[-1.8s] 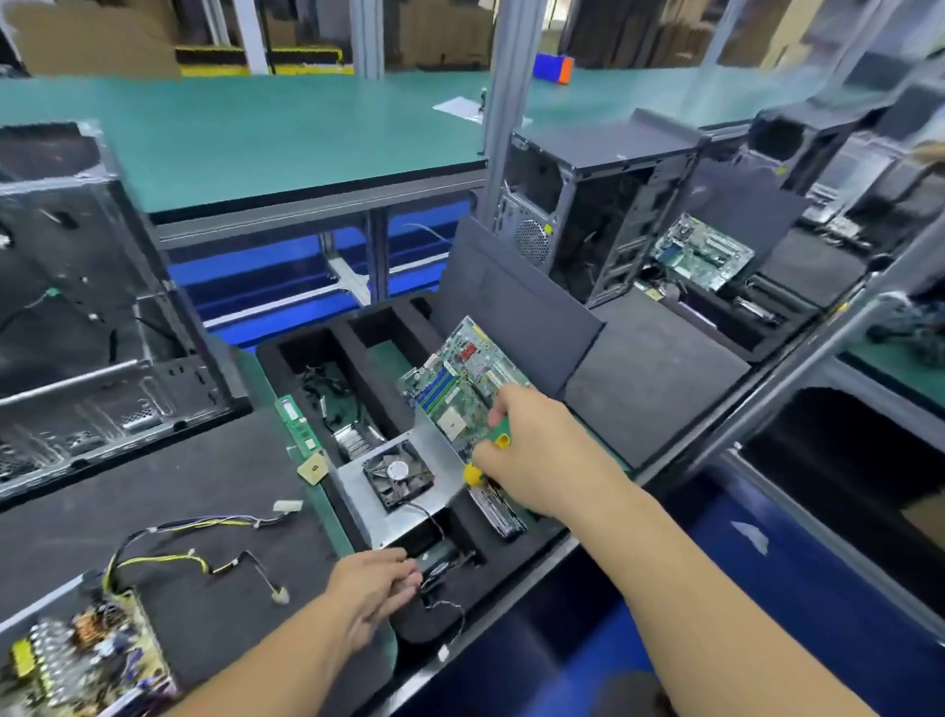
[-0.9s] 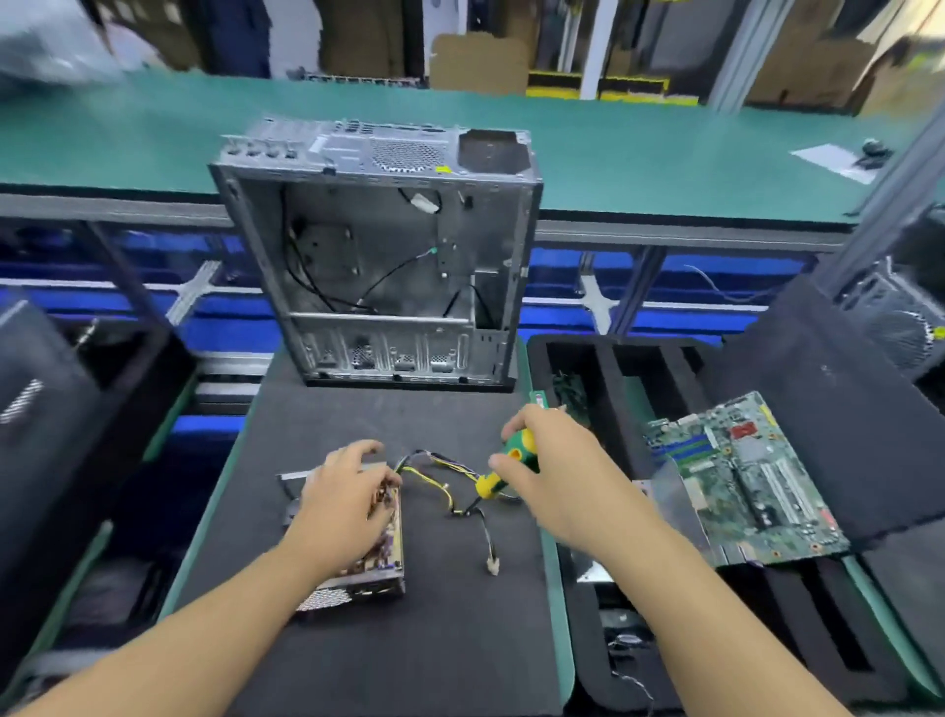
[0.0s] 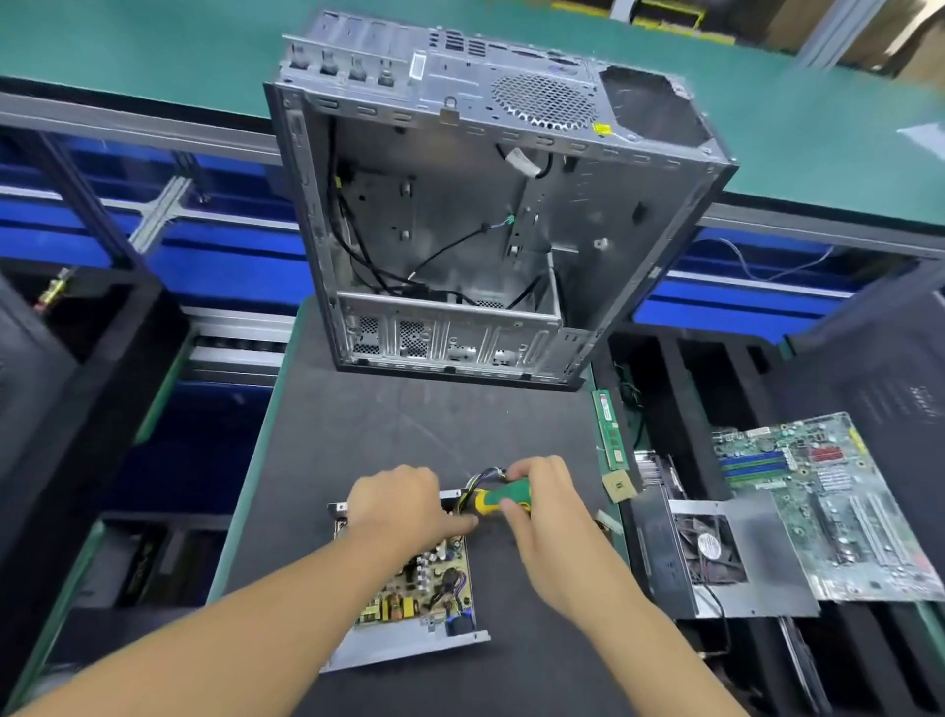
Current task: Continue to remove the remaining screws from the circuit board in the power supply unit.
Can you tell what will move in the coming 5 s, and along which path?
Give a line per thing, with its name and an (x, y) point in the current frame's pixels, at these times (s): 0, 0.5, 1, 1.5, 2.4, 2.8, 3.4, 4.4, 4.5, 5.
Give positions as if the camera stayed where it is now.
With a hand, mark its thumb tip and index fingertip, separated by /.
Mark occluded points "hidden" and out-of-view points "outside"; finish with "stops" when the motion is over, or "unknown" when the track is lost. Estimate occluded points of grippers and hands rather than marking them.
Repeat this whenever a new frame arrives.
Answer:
green and yellow screwdriver: (492, 500) (486, 498) (502, 501) (505, 527) (519, 585) (597, 537) (500, 502) (498, 496) stops
open power supply unit with circuit board and cables: (405, 575) (410, 576) (410, 579) (413, 586) (422, 598) (421, 596) (407, 578) stops
left hand: (476, 516)/(420, 511) (442, 502)/(431, 515) (466, 499)/(481, 493) (476, 517)/(498, 499) (480, 521)/(482, 503) (458, 479)/(454, 481) (447, 475)/(440, 480) stops
right hand: (504, 497)/(506, 481) (486, 488)/(509, 480) (502, 497)/(521, 484) (506, 528)/(528, 517) (504, 584)/(534, 585) (610, 513)/(636, 526) (505, 485)/(528, 489) (497, 472)/(532, 480) stops

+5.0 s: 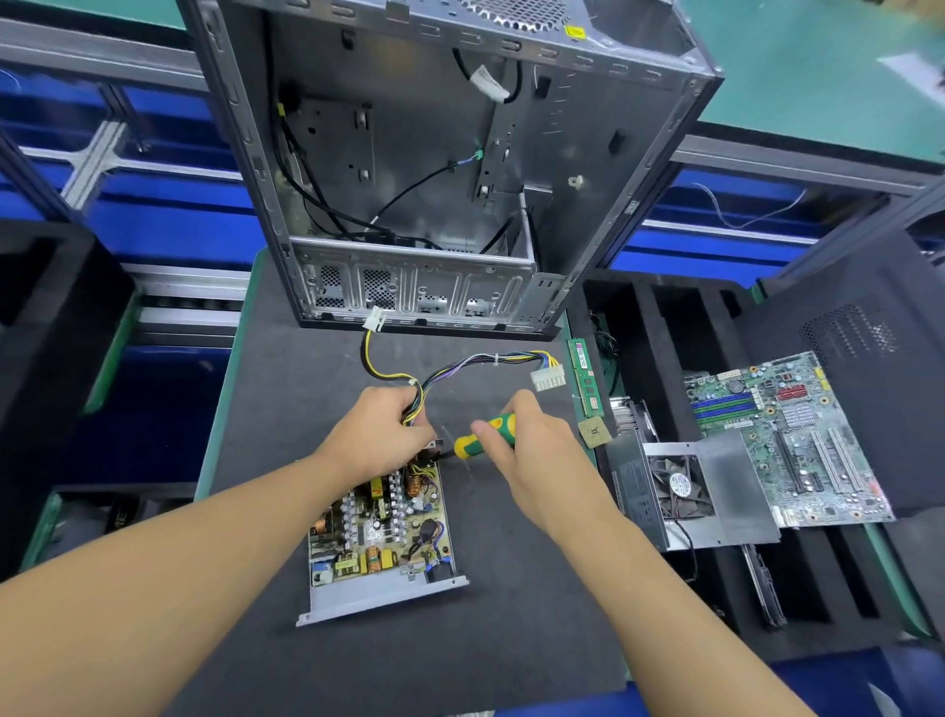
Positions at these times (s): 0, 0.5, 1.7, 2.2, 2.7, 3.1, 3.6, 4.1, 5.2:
green and yellow screwdriver: (474, 444) (478, 441) (471, 449) (468, 452) (467, 452) (466, 446) (456, 451) (444, 446) (463, 448)
left hand: (422, 428)/(414, 434) (422, 428)/(414, 434) (423, 430)/(428, 426) (421, 432)/(428, 426) (421, 431)/(426, 424) (420, 434)/(426, 425) (419, 432)/(427, 425) (423, 433)/(423, 426) (410, 439)/(395, 450)
right hand: (477, 420)/(507, 428) (482, 416)/(514, 427) (478, 429)/(508, 435) (474, 433)/(504, 438) (470, 433)/(501, 439) (441, 444)/(485, 444) (449, 446)/(474, 438) (452, 442)/(451, 428) (474, 450)/(468, 438)

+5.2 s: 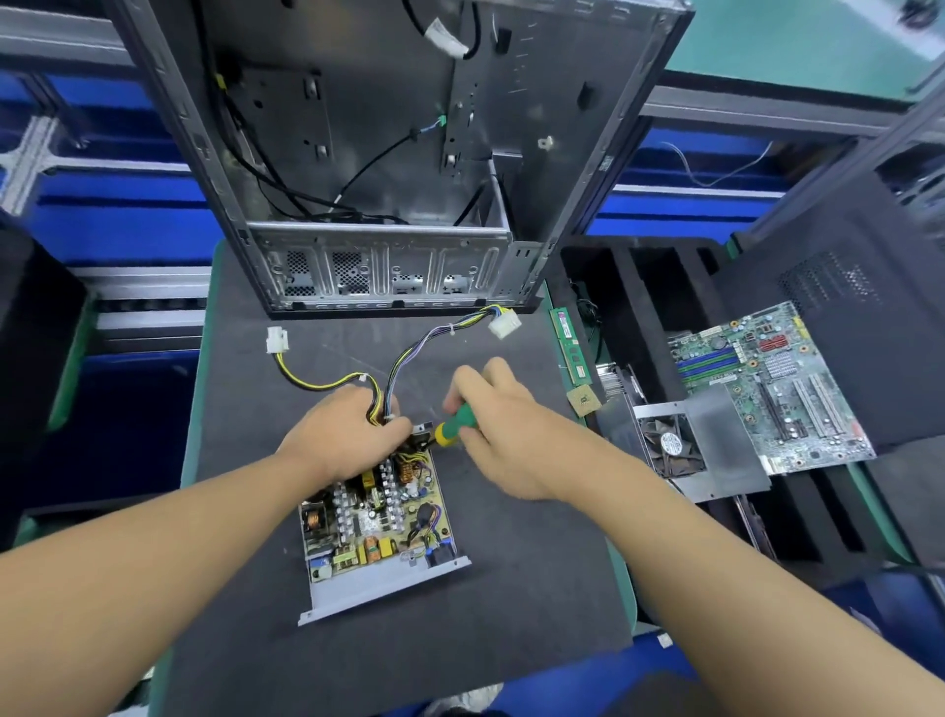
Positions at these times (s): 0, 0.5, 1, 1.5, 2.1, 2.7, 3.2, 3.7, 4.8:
right hand: (464, 429)/(457, 417) (466, 432)/(461, 418) (475, 428)/(458, 413) (458, 433)/(452, 403) (432, 400)/(464, 391) (442, 392)/(472, 390) (447, 399)/(457, 390) (451, 423)/(453, 390) (464, 392)/(493, 396)

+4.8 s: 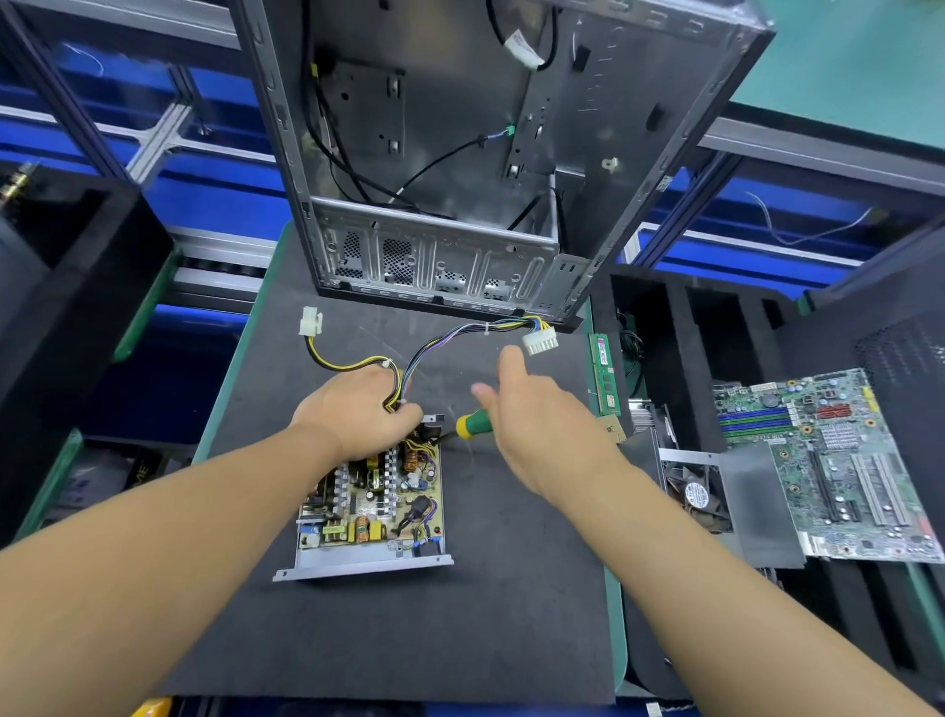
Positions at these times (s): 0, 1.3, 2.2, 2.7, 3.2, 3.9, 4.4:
green and yellow screwdriver: (472, 424) (471, 427) (544, 445) (576, 466) (605, 455) (873, 571) (736, 510)
open power supply unit with circuit board and cables: (369, 498) (373, 499) (382, 504) (384, 495) (392, 503) stops
left hand: (406, 405)/(384, 412) (407, 404)/(384, 410) (384, 435)/(428, 423) (456, 433)/(459, 413) (447, 345)/(451, 351) (675, 608)/(679, 620) (634, 517)/(641, 526)
right hand: (477, 386)/(506, 395) (475, 393)/(493, 391) (560, 411)/(572, 408) (592, 436)/(608, 437) (623, 428)/(638, 426) (863, 543)/(884, 538) (759, 458)/(773, 454)

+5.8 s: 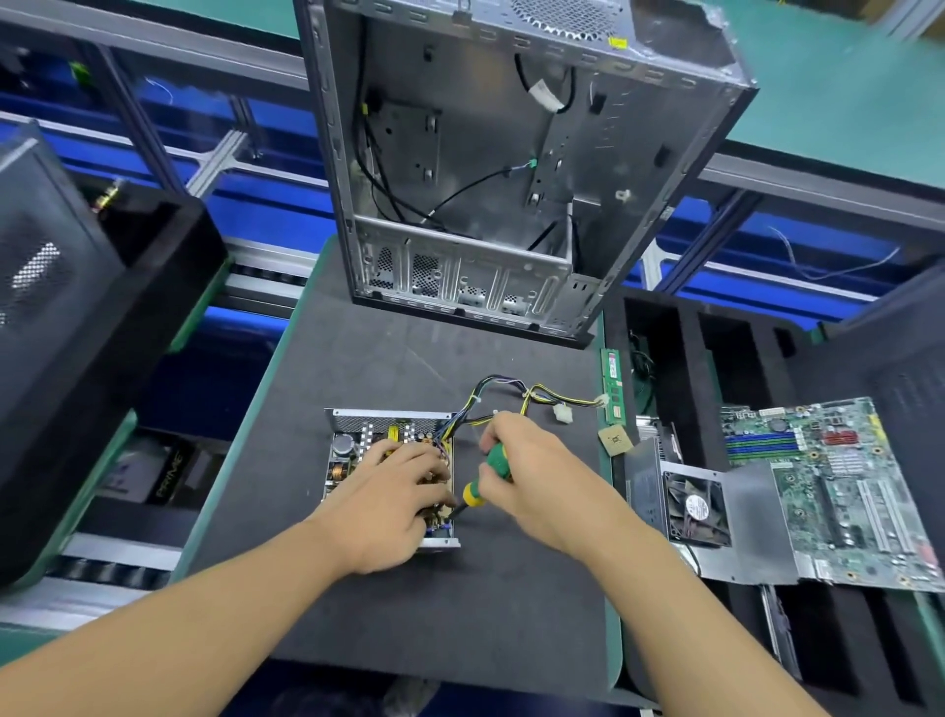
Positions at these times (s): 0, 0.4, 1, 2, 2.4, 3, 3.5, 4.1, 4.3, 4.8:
green and yellow screwdriver: (478, 488) (475, 491) (466, 504) (458, 498) (458, 493) stops
left hand: (416, 518)/(451, 505) (418, 513)/(446, 509) (418, 511)/(434, 517) (418, 508)/(427, 523) (418, 513)/(431, 523) (418, 518)/(428, 529) (421, 512)/(429, 523) (420, 507)/(429, 518) (420, 505)/(430, 519) (422, 506)/(437, 516)
right hand: (479, 462)/(485, 452) (471, 463)/(485, 452) (445, 479)/(498, 473) (442, 460)/(484, 457) (443, 456)/(467, 447) (432, 442)/(464, 441) (457, 446)/(469, 437) (450, 471)/(454, 457) (440, 467)/(460, 447) (440, 455)/(472, 441)

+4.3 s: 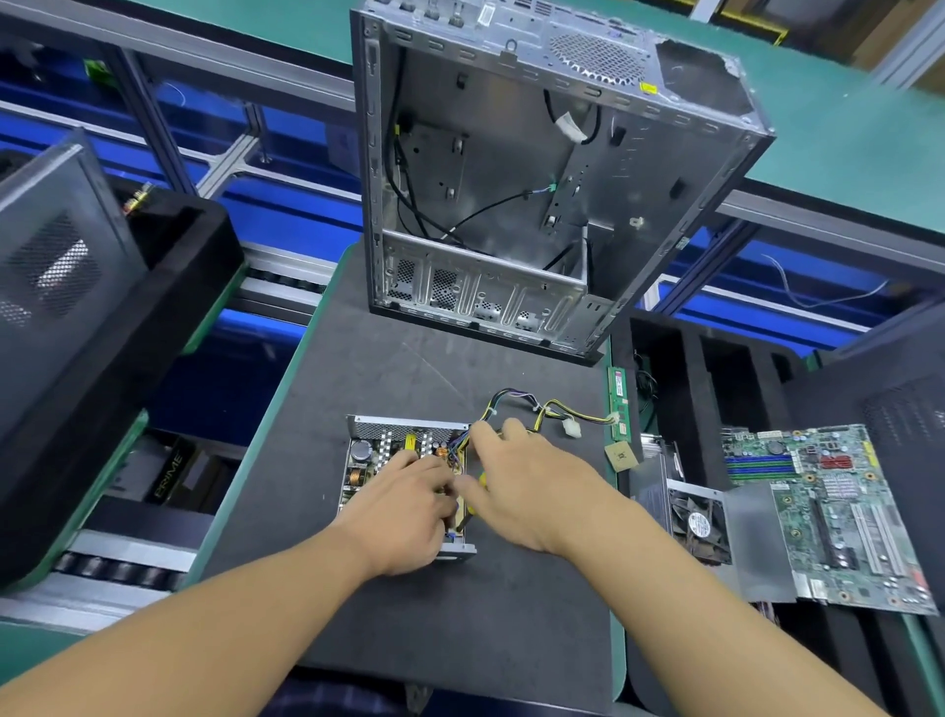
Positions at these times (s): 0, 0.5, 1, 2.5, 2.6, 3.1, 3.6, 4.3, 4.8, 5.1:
green and yellow screwdriver: (471, 501) (473, 498) (474, 507) (484, 495) (484, 492) (488, 504) (490, 504) (517, 492) (603, 489) (738, 527)
left hand: (437, 513)/(444, 527) (441, 514)/(451, 525) (437, 514)/(443, 528) (437, 517)/(444, 531) (437, 518)/(444, 530) (436, 518)/(442, 534) (437, 518)/(443, 531) (460, 507)/(459, 500) (522, 518)/(516, 511) (638, 622)/(641, 625)
right hand: (464, 476)/(482, 458) (464, 464)/(493, 452) (472, 470)/(496, 462) (491, 489)/(479, 461) (475, 495)/(482, 465) (478, 459)/(501, 456) (490, 463)/(502, 456) (521, 457)/(530, 447) (624, 451)/(632, 448) (767, 494)/(779, 497)

